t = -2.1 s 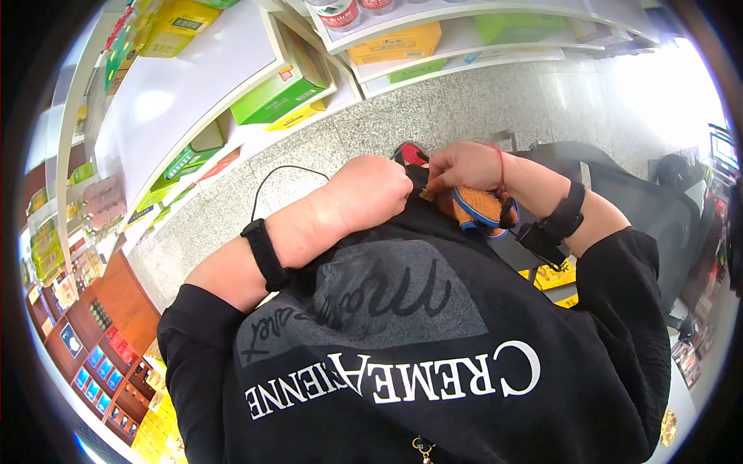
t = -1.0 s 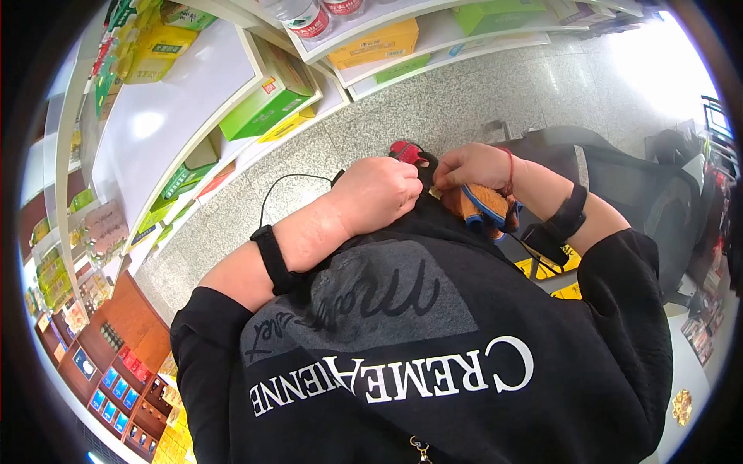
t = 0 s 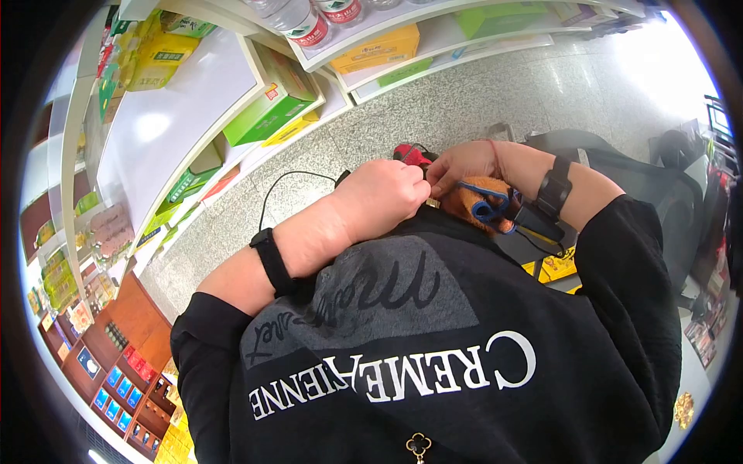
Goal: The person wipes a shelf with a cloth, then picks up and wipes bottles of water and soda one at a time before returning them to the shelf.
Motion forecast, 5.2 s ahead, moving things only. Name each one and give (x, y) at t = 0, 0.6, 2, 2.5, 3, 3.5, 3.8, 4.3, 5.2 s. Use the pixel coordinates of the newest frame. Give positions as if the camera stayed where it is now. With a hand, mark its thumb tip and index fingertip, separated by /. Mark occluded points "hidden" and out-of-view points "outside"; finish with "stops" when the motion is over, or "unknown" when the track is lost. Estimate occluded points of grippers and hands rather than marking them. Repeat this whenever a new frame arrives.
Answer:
orange cloth with blue trim: (482, 202) (525, 163) (440, 140) (458, 117) (519, 81) (542, 27) (540, 15) outside outside
left hand: (415, 202)/(409, 199) (368, 183)/(367, 176) (411, 281)/(409, 279) (382, 255)/(376, 250) (458, 210)/(451, 206) (492, 163)/(484, 157) (494, 156)/(487, 151) (486, 179)/(479, 173) (349, 38)/(322, 41)
right hand: (431, 197)/(433, 200) (497, 141)/(501, 136) (406, 137)/(405, 125) (434, 111)/(431, 103) (510, 63)/(497, 58) outside outside unknown

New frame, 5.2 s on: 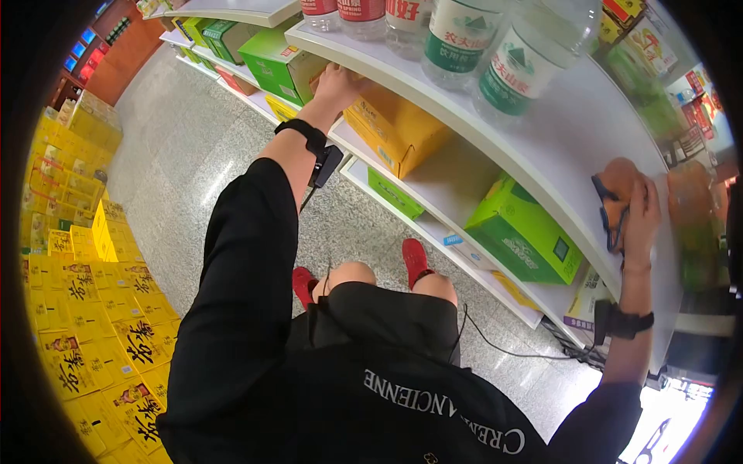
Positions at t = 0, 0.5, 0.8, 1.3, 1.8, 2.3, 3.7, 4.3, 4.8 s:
orange cloth with blue trim: (615, 195) (616, 198) (615, 195) (614, 196) (613, 196) (613, 198) (548, 129) (543, 136) (611, 60)
green-label water bottle: (532, 56) (532, 56) (532, 56) (532, 56) (532, 56) (532, 56) (570, 55) (584, 63) (576, 78)
left hand: (369, 81)/(356, 60) (370, 86)/(362, 68) (371, 94)/(349, 76) (372, 93)/(346, 75) (370, 98)/(343, 74) (355, 110)/(344, 77) (635, 1)/outside (648, 16)/outside (608, 1)/outside
right hand: (638, 183)/(638, 175) (637, 186)/(636, 179) (636, 188)/(636, 177) (635, 186)/(634, 177) (634, 187)/(635, 179) (637, 187)/(639, 178) (559, 142)/(573, 104) (564, 121)/(570, 92) (636, 55)/(646, 32)

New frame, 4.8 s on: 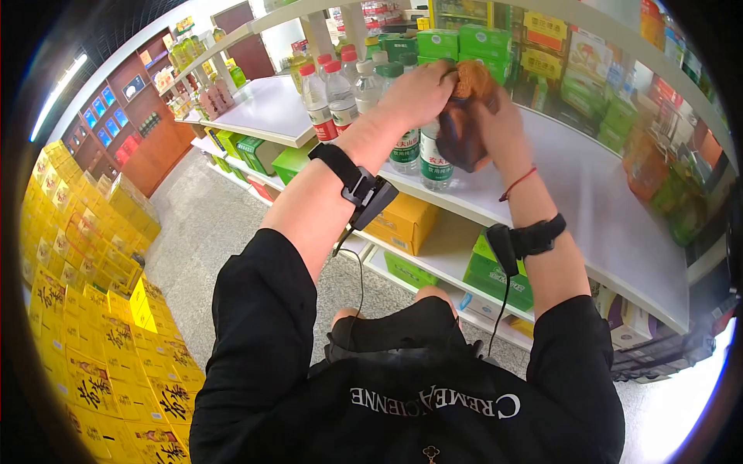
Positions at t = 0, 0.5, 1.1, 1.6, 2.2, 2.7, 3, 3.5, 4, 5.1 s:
orange cloth with blue trim: (467, 116) (467, 165) (458, 186) (510, 153) (506, 140) (505, 182) (475, 156) (426, 98) (455, 166) (467, 128)
green-label water bottle: (437, 142) (427, 139) (429, 141) (480, 146) (485, 145) (484, 134) (484, 134) (484, 134) (477, 141) (506, 145)
left hand: (446, 86)/(453, 76) (454, 79)/(427, 76) (458, 82)/(434, 74) (514, 90)/(492, 80) (503, 91)/(489, 77) (496, 107)/(471, 88) (483, 162)/(470, 137) (422, 97)/(404, 81) (453, 169)/(443, 149) (467, 130)/(462, 117)
right hand: (475, 104)/(485, 80) (469, 149)/(469, 130) (463, 168)/(462, 151) (518, 139)/(522, 123) (517, 130)/(524, 109) (511, 181)/(515, 157) (481, 147)/(484, 121) (505, 95)/(517, 69) (486, 100)/(497, 74) (494, 106)/(499, 76)

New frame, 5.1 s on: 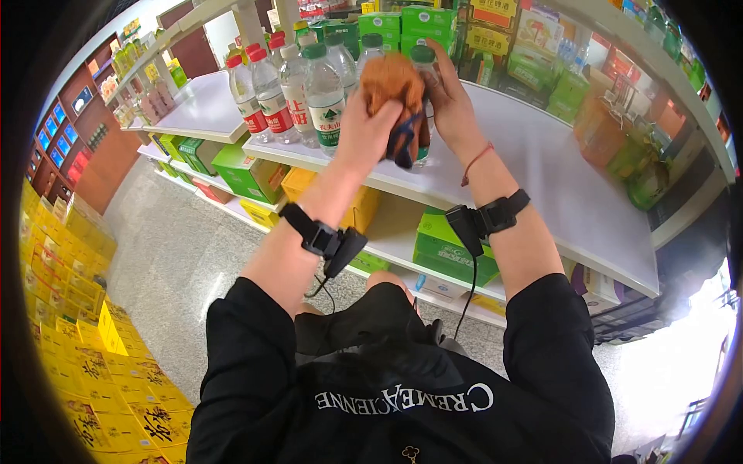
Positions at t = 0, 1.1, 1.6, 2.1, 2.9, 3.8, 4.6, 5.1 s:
orange cloth with blue trim: (395, 102) (408, 75) (395, 149) (403, 92) (402, 99) (385, 159) stops
green-label water bottle: (423, 110) (386, 137) (385, 111) (384, 142) (405, 125) (583, 156) (616, 171) (621, 187)
green-label water bottle: (369, 67) (369, 67) (369, 67) (369, 67) (369, 67) (369, 67) (369, 67) (350, 92)
left hand: (394, 104)/(389, 92) (407, 87)/(397, 64) (391, 154)/(387, 134) (400, 105)/(393, 78) (394, 111)/(392, 79) (375, 179)/(377, 144) stops
right hand: (422, 77)/(428, 45) (424, 83)/(429, 49) (419, 73)/(429, 45) (423, 82)/(432, 49) (422, 87)/(434, 63) (586, 128)/(601, 116) (628, 112)/(652, 110) (358, 46)/(375, 40)

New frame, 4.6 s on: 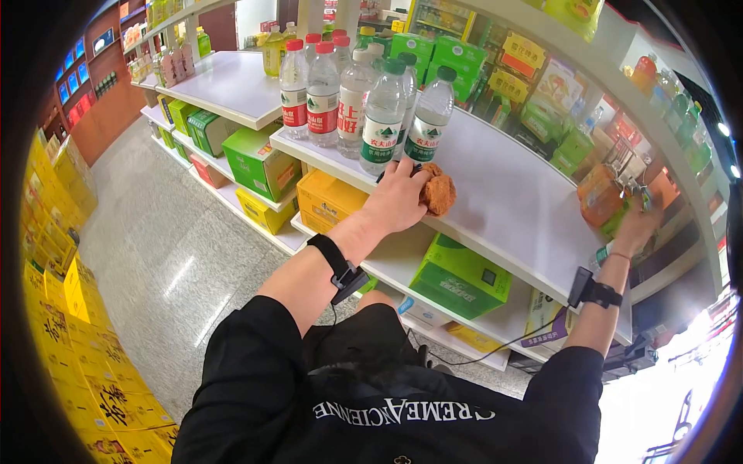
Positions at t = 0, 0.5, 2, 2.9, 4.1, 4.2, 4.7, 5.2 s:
orange cloth with blue trim: (435, 190) (435, 192) (504, 160) (516, 147) (477, 197) (480, 195) (508, 153) (491, 178)
green-label water bottle: (621, 238) (628, 255) stops
green-label water bottle: (430, 119) (430, 120) (513, 169) (495, 186) (509, 166) (510, 166) (495, 187) (512, 168)
left hand: (420, 204)/(427, 176) (420, 204)/(425, 174) (498, 176)/(491, 138) (508, 155)/(508, 122) (473, 206)/(474, 177) (473, 205)/(475, 176) (498, 159)/(504, 126) (482, 183)/(483, 154)
right hand: (638, 190)/(657, 190) (433, 75)/(442, 72) (530, 136)/(529, 123) (525, 138)/(530, 119) (537, 141)/(532, 127) (531, 139)/(528, 125) (534, 135)/(521, 123) (527, 140)/(529, 126)

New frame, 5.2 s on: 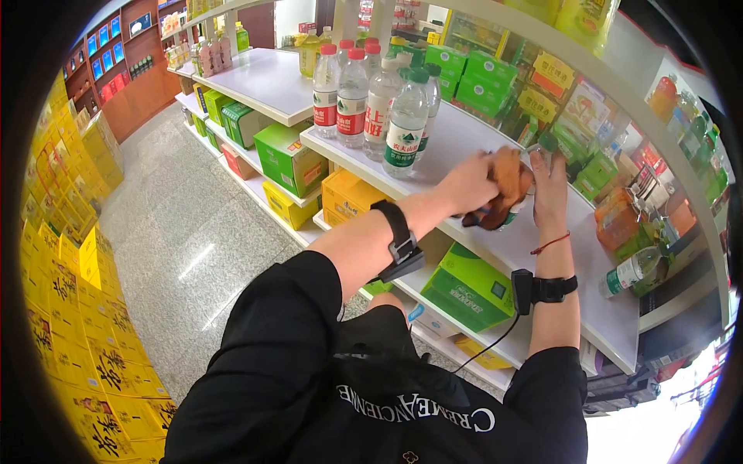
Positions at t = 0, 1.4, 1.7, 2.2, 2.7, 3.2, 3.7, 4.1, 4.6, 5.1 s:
orange cloth with blue trim: (504, 188) (485, 205) (516, 158) (484, 205) (535, 141) (478, 201) (451, 198) stops
green-label water bottle: (526, 181) (516, 180) (510, 195) (518, 183) (510, 190) (516, 182) (587, 214) (602, 227) (600, 215) (600, 215)
left hand: (495, 192)/(499, 164) (471, 214)/(482, 190) (507, 165)/(515, 146) (472, 209)/(482, 185) (530, 149)/(539, 121) (460, 207)/(477, 188) (433, 203)/(451, 186) (437, 205)/(450, 188) (438, 205)/(448, 189) (443, 210)/(451, 187)
right hand: (540, 153)/(544, 140) (537, 154)/(537, 140) (539, 155)/(541, 142) (539, 151)/(542, 144) (538, 158)/(542, 140) (522, 161)/(536, 141) (598, 187)/(619, 186) (615, 195)/(634, 199) (525, 116)/(536, 103) (413, 94)/(428, 93)

